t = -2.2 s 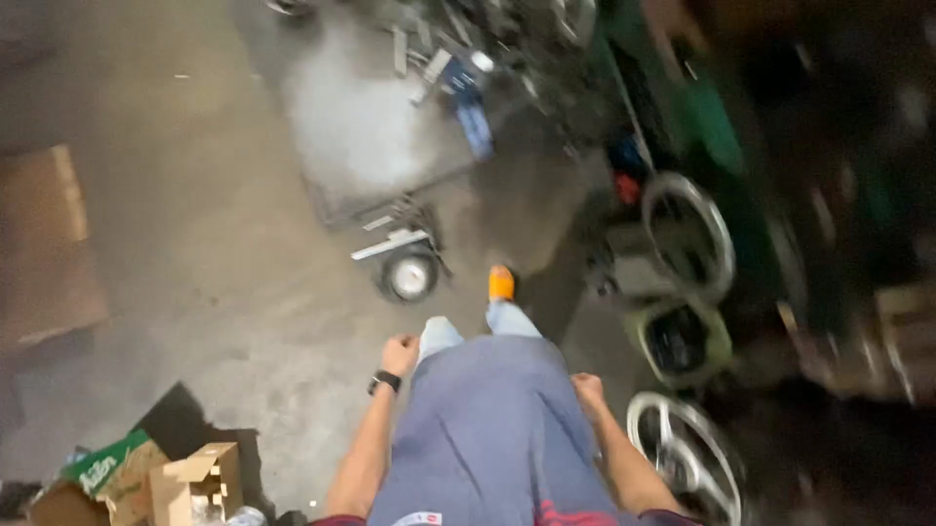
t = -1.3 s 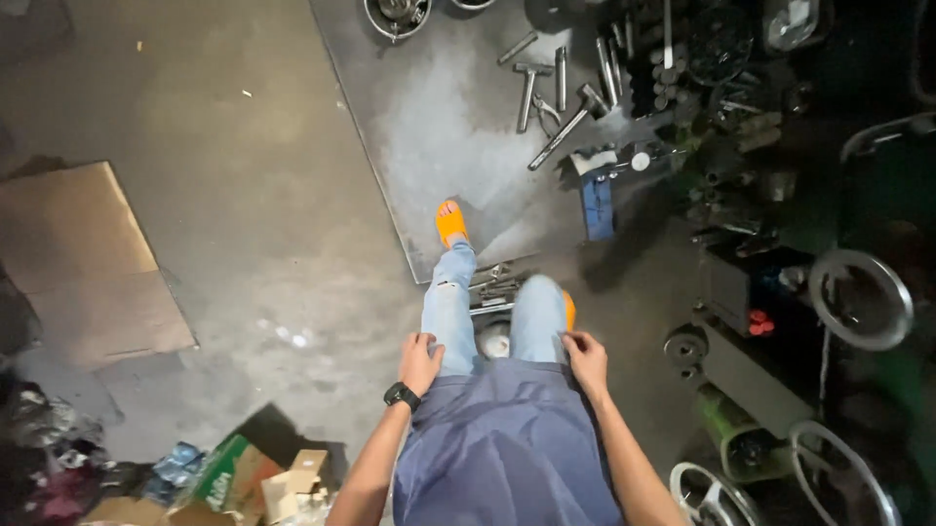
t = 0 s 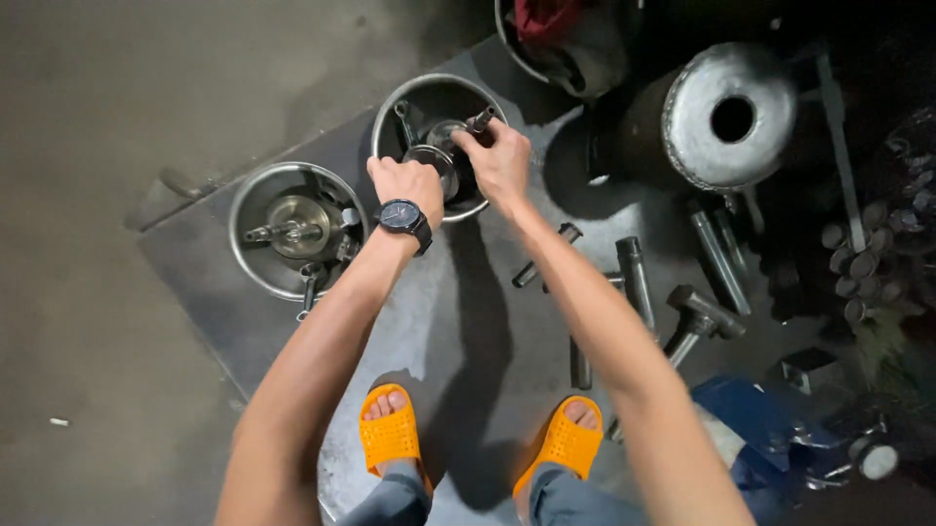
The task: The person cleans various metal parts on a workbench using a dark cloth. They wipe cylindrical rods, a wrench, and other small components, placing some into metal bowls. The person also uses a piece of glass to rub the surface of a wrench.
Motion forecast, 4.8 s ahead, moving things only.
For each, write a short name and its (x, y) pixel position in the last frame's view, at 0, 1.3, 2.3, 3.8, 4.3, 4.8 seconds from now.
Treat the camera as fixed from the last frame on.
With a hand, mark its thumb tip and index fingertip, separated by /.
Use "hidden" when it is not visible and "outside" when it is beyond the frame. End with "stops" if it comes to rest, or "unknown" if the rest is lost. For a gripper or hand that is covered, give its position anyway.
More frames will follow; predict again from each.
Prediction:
dark grey cloth: (592, 51) (592, 51) hidden (645, 340) (592, 313) (572, 321)
wrench-like steel connecting rod: (408, 126) (408, 126) hidden (497, 273) (529, 336) (543, 348)
dull crankshaft half with shaft: (427, 168) (435, 260) stops
shiny crankshaft half with shaft: (459, 137) (517, 205) stops
left hand: (424, 188)/(419, 195) (465, 302)/(461, 292) (470, 176)/(456, 156) (528, 291)/(509, 279) (525, 357)/(522, 348) (536, 366)/(528, 354)
right hand: (452, 131)/(467, 136) (581, 122)/(593, 50) unknown

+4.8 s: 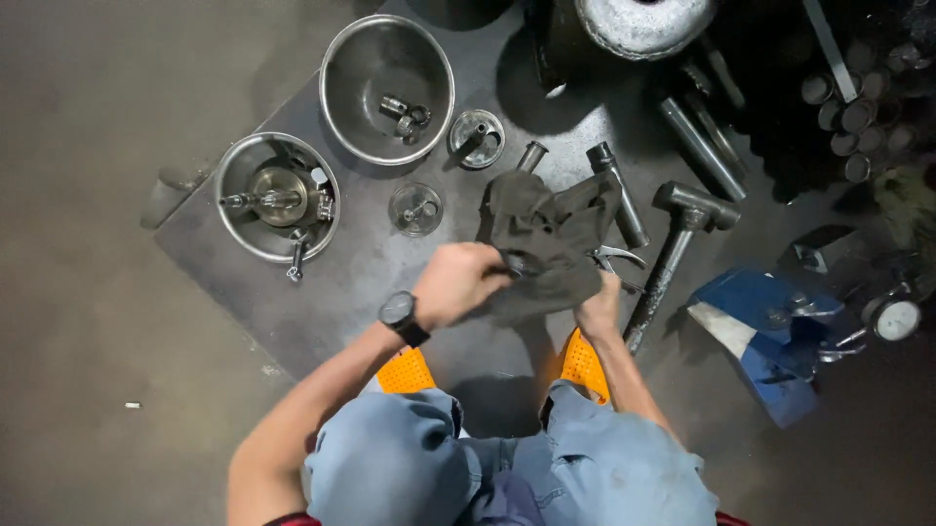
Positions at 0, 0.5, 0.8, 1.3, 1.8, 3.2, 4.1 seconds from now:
dark grey cloth: (547, 241) (571, 230) (538, 206) (537, 209) (538, 214) (510, 274) outside
wrench-like steel connecting rod: (507, 264) (472, 244) (516, 265) (516, 257) (515, 249) (452, 236) (382, 303)
left hand: (503, 282)/(493, 272) (471, 261)/(488, 270) (521, 271)/(521, 287) (499, 253)/(503, 247) (510, 265)/(510, 254) (454, 258)/(455, 276) (390, 323)/(396, 333)
right hand: (568, 278)/(566, 279) (575, 272)/(577, 254) (536, 219)/(538, 223) (519, 228)/(529, 201) (536, 228)/(532, 209) (531, 306)/(542, 249) outside

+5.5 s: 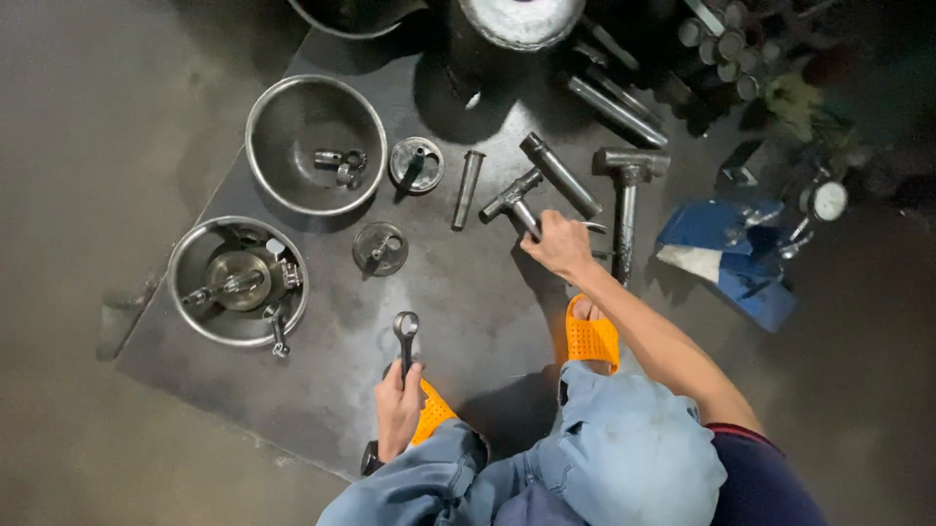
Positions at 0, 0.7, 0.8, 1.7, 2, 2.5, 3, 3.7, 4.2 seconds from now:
wrench-like steel connecting rod: (405, 348) (401, 345) (398, 342) (398, 335) (408, 331) (417, 326) (408, 329) (418, 328) (415, 324)
small T-shaped steel hammer: (524, 213) (505, 141) (504, 142) (502, 158) stops
steel tube with stepped end: (560, 174) (560, 174) (560, 174) (556, 166) (525, 170) (523, 179) stops
metal pliers: (592, 237) (592, 237) (592, 237) (592, 237) (592, 237) (592, 237) (592, 237) (529, 240) (482, 201)
left hand: (418, 367)/(421, 378) (418, 360)/(424, 367) (416, 358)/(423, 364) (417, 348)/(425, 353) (423, 348)/(429, 355) (431, 344)/(438, 353) (419, 348)/(430, 356) (431, 344)/(440, 351) (431, 341)/(434, 358)
right hand: (528, 233)/(548, 231) (499, 147)/(517, 151) (497, 148)/(515, 153) (566, 188)/(584, 185) (529, 190)/(545, 201) (623, 234)/(637, 238) (603, 247)/(616, 214) (523, 272)/(537, 248) (623, 232)/(646, 220)

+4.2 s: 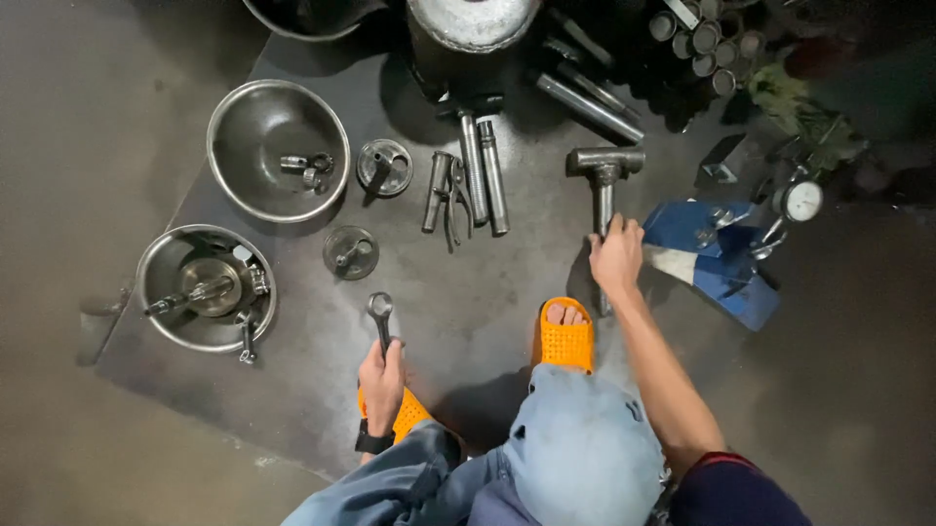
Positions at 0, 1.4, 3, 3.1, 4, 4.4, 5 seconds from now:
wrench-like steel connecting rod: (382, 327) (422, 29) outside outside outside hidden hidden
large steel hammer: (603, 216) (529, 194) (529, 194) (529, 194) (529, 194) (529, 194) hidden
left hand: (395, 345)/(399, 362) (377, 315)/(381, 307) outside unknown
right hand: (595, 231)/(619, 219) (476, 31)/(477, 1) unknown

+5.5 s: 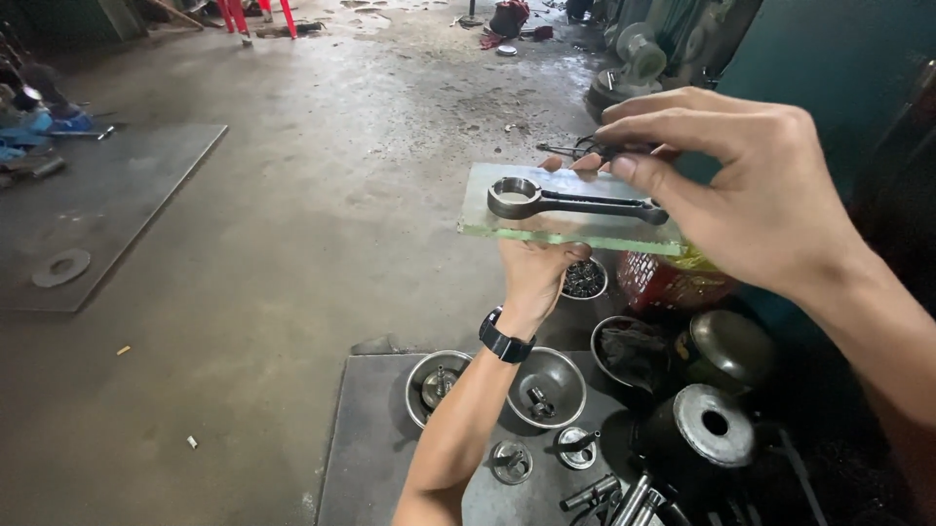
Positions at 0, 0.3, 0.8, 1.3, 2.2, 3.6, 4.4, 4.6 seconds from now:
wrench-like steel connecting rod: (573, 205) (572, 204) (563, 205) (562, 206) (588, 173) (563, 200) stops
left hand: (590, 241)/(558, 162) (588, 247)/(554, 164) (573, 256)/(547, 161) (570, 253)/(545, 161) (585, 263)/(557, 208) (565, 250)/(544, 160) (580, 235)/(538, 166) (575, 262)/(545, 199)
right hand: (613, 164)/(605, 134) (605, 178)/(585, 160) (615, 166)/(601, 144) (624, 162)/(605, 141) (593, 185)/(596, 164) (629, 158)/(623, 151) (602, 181)/(594, 164) (571, 223)/(554, 167)

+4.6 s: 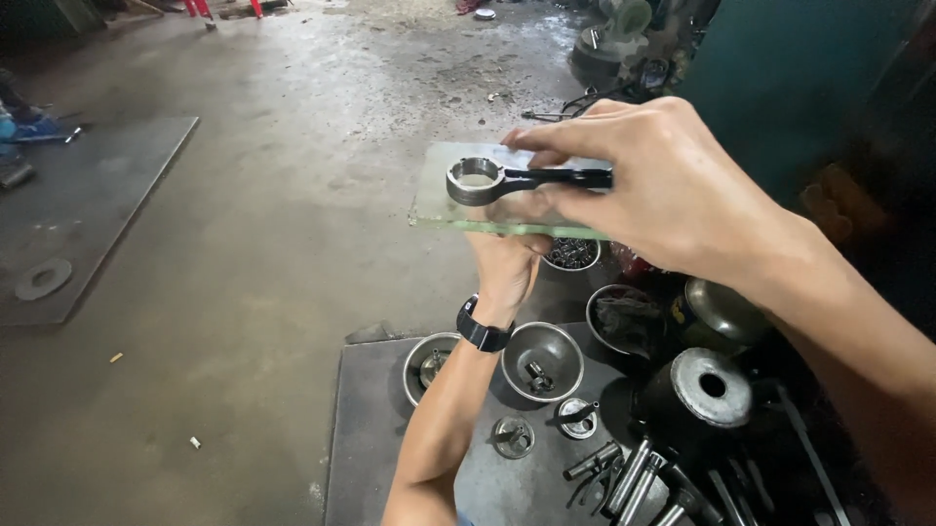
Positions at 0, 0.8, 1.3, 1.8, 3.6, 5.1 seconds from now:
wrench-like steel connecting rod: (529, 178) (533, 180) (540, 180) (546, 182) hidden (803, 403)
rectangular glass plate: (529, 190) (530, 192) (532, 191) (542, 193) (740, 350) hidden
left hand: (553, 235)/(517, 171) (554, 211)/(502, 140) (560, 212)/(509, 142) (568, 220)/(523, 142) (706, 374)/(739, 310) unknown
right hand: (538, 196)/(516, 135) (538, 163)/(510, 143) (569, 126)/(546, 110) (564, 155)/(549, 122) (740, 369)/(768, 342) unknown

